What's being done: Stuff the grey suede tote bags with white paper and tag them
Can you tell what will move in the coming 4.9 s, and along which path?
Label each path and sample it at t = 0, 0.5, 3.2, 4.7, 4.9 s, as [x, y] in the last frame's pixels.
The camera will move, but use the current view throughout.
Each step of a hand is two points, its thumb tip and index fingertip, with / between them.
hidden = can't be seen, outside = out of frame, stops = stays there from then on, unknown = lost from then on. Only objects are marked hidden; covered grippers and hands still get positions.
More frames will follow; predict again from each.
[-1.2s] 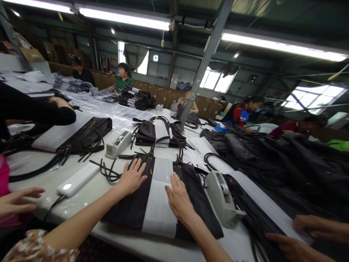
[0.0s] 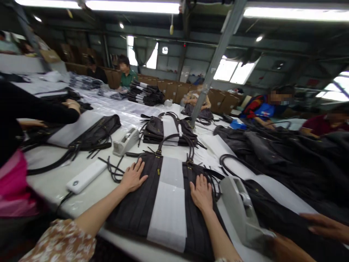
dark grey suede tote bag with white paper band: [169, 200] [167, 204] hidden [158, 212] [161, 211]
left hand: [147, 175]/[144, 162] [128, 170]/[128, 165] unknown
right hand: [192, 184]/[199, 176] [172, 191]/[176, 179] unknown

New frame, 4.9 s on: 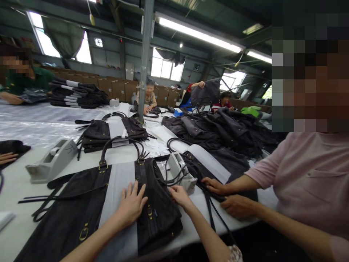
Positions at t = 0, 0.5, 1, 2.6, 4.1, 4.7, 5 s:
dark grey suede tote bag with white paper band: [117, 207] [120, 203] [123, 203] [125, 205] [124, 204] [121, 203] [115, 205]
left hand: [146, 195]/[145, 183] [152, 176]/[151, 168] [154, 170]/[154, 165] [170, 185]/[166, 173] [76, 190]/[73, 187] [52, 248]/[50, 228] [51, 240]/[44, 209]
right hand: [169, 187]/[169, 192] [162, 180]/[162, 189] [160, 178]/[160, 178] [178, 188]/[175, 182] unknown

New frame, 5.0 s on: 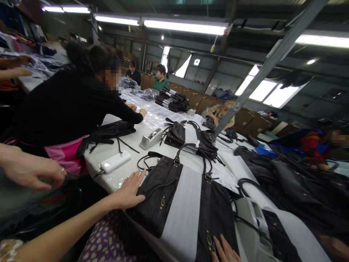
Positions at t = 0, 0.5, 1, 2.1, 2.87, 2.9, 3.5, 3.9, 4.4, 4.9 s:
small white hang tag: hidden hidden hidden hidden hidden hidden [238, 192] [239, 178] [229, 177] [207, 183]
thin white paper strips: hidden hidden hidden hidden hidden hidden [226, 192] [226, 188] [212, 185] [191, 192]
left hand: [143, 193]/[146, 171] [184, 146]/[180, 141] [166, 154]/[166, 152] [178, 173]/[179, 168] [179, 173]/[180, 167] [179, 172]/[180, 167] [180, 172]/[180, 168] [180, 172]/[181, 168] [179, 163]/[179, 161] [183, 159]/[186, 159]

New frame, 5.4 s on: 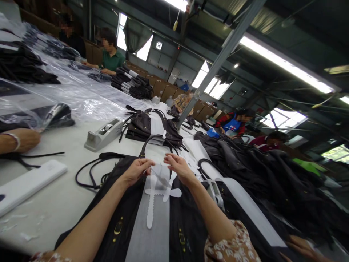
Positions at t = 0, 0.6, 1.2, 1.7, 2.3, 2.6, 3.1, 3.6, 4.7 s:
small white hang tag: [161, 175] [138, 159] [145, 170] [156, 173] [161, 198] [164, 196] [167, 195] [172, 187] [145, 170]
thin white paper strips: [155, 194] [154, 193] [214, 165] stops
left hand: [151, 162]/[153, 163] [132, 147]/[133, 147] [151, 159]/[149, 161] [150, 167]/[151, 158] [155, 203]/[153, 193] [155, 188]/[150, 178] [145, 162]/[141, 160] [149, 152]/[144, 154] [142, 148]/[140, 149]
right hand: [168, 158]/[164, 158] [157, 194]/[155, 190] [175, 160]/[179, 145] [155, 178]/[152, 163] [157, 205]/[157, 182] [152, 188]/[149, 192] [155, 167]/[154, 171] [152, 161]/[148, 165] [147, 152]/[144, 153]

